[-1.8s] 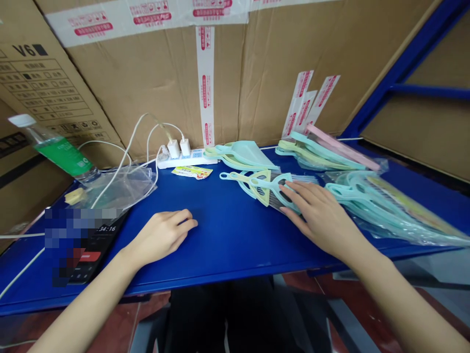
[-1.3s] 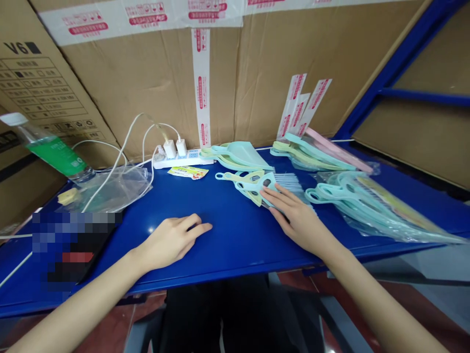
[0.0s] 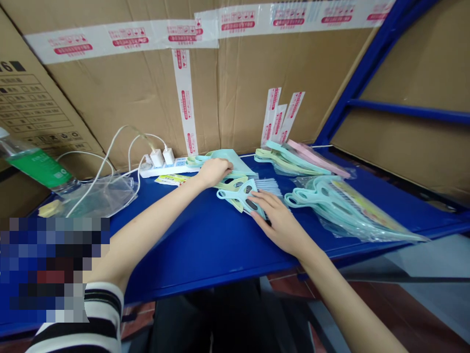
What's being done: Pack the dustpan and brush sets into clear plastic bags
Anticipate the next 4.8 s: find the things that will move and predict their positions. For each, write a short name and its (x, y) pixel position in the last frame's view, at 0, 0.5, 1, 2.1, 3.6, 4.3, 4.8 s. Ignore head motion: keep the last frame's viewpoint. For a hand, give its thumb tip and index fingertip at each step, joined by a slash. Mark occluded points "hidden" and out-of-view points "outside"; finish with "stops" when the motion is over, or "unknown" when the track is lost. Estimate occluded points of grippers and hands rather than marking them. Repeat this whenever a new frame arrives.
light blue dustpan: (231, 161) (231, 161) (195, 196) (192, 236) (206, 244) stops
light blue hand brush: (250, 194) (251, 199) (251, 201) (180, 219) (185, 234) stops
left hand: (228, 170)/(228, 175) (214, 169)/(218, 171) (155, 202)/(163, 207) (178, 254)/(177, 256) (174, 224)/(172, 237) (173, 226)/(175, 237) (174, 228)/(175, 235)
right hand: (251, 210)/(242, 200) (252, 214)/(254, 217) (251, 212)/(257, 218) (180, 243)/(188, 232) (187, 252)/(175, 224) (193, 258)/(177, 230) (193, 256)/(177, 230)

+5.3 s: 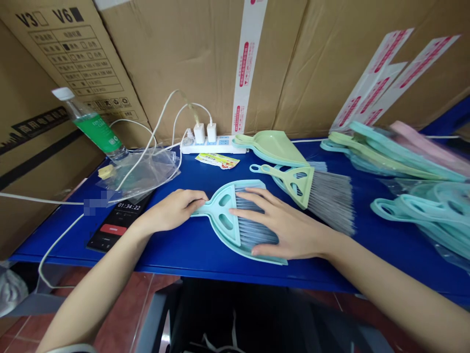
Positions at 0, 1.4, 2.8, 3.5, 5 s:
light blue dustpan: (246, 224) (229, 222) (227, 221) (233, 224) (235, 224)
light blue hand brush: (239, 216) (225, 215) (224, 213) (227, 216) (228, 216)
yellow-green label card: (218, 161) (220, 164) (235, 210) (243, 220) (245, 220)
left hand: (206, 202)/(204, 213) (196, 201)/(192, 213) (199, 201)/(193, 211) (201, 202)/(194, 213) (205, 196)/(195, 209)
right hand: (247, 252)/(227, 213) (242, 164)/(245, 171) (236, 245)/(230, 238) (235, 244)/(229, 196) (250, 208)/(244, 174)

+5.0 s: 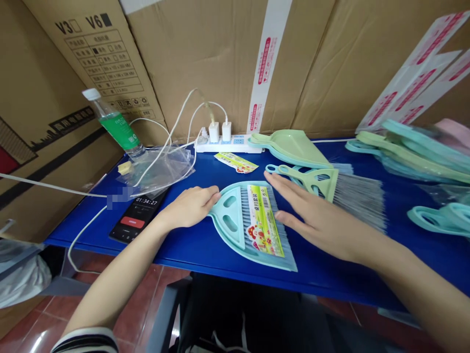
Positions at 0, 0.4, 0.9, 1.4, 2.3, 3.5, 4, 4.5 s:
light blue dustpan: (252, 224) (263, 232) (268, 230) (275, 220) (304, 199) (298, 213) (290, 223) (270, 226)
light blue hand brush: (244, 216) (251, 220) (261, 218) (267, 208) (296, 188) (289, 204) (278, 213) (260, 215)
yellow-green label card: (264, 221) (275, 227) (287, 228) (293, 217) (325, 200) (316, 212) (307, 220) (286, 223)
clear plastic bag: (163, 169) (163, 169) (163, 165) (167, 171) (211, 190) (217, 210) (221, 223) (231, 220)
left hand: (221, 194)/(211, 207) (226, 195)/(215, 209) (190, 175)/(184, 170) (174, 186)/(177, 176) (217, 216)/(227, 223) (219, 199)/(220, 207) (229, 207)/(234, 213) (241, 207)/(251, 211)
right hand: (269, 209)/(262, 173) (293, 199)/(277, 173) (279, 207)/(269, 180) (286, 197)/(279, 173) (315, 181)/(317, 154) (307, 188)/(298, 166) (301, 198)/(283, 173) (281, 204)/(268, 181)

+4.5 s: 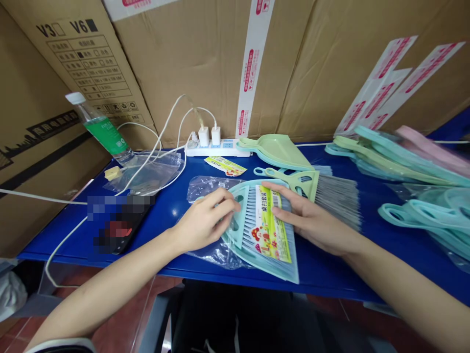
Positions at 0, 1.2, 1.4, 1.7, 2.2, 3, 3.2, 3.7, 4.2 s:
light blue dustpan: (257, 228) (254, 227) (253, 226) (249, 225) (233, 223) (218, 222) (216, 221) (217, 222) (215, 217)
light blue hand brush: (248, 218) (246, 217) (245, 217) (241, 216) (227, 214) (214, 214) (212, 213) (212, 214) (214, 204)
yellow-green label card: (272, 225) (265, 222) (264, 221) (259, 220) (248, 218) (235, 217) stops
left hand: (229, 211)/(239, 214) (192, 202)/(190, 212) (192, 202)/(189, 212) (185, 206)/(184, 214) (176, 201)/(172, 211) (164, 198)/(182, 201) (162, 198)/(179, 202) (201, 201)/(205, 203) (219, 259)/(232, 265)
right hand: (266, 207)/(255, 184) (263, 204)/(251, 182) (264, 200)/(253, 179) (263, 203)/(253, 182) (266, 209)/(255, 185) (261, 216)/(248, 205) (261, 217)/(247, 208) (264, 214)/(250, 210) (264, 210)/(250, 193)

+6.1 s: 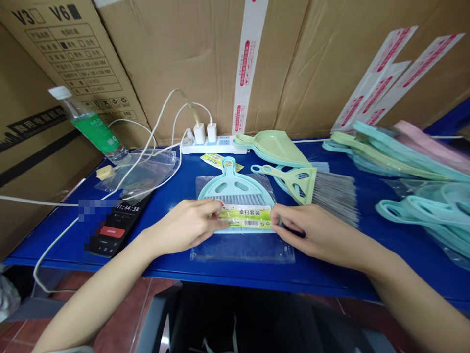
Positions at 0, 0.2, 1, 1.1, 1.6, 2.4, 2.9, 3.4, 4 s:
left hand: (220, 226)/(227, 229) (219, 226)/(225, 228) (213, 235)/(214, 218) (208, 231)/(207, 213) (201, 226)/(199, 216) (209, 217)/(212, 219) (212, 226)/(209, 235) (210, 229)/(205, 241) (210, 234)/(210, 238)
right hand: (275, 224)/(279, 232) (275, 224)/(280, 232) (273, 227)/(285, 228) (273, 228)/(286, 228) (274, 230)/(289, 230) (275, 222)/(270, 225) (275, 223)/(270, 231) (272, 228)/(271, 239) (265, 231)/(272, 239)

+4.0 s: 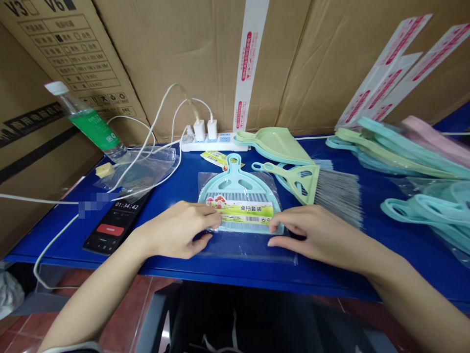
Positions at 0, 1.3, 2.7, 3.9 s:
clear plastic bag: (242, 218) (240, 216) (240, 211) (239, 204)
left hand: (209, 233)/(209, 237) (225, 241)/(215, 238) (220, 231)/(216, 241) (220, 219)/(219, 227)
right hand: (266, 230)/(272, 238) (253, 227)/(230, 236) (248, 225)/(232, 227) (267, 225)/(271, 235)

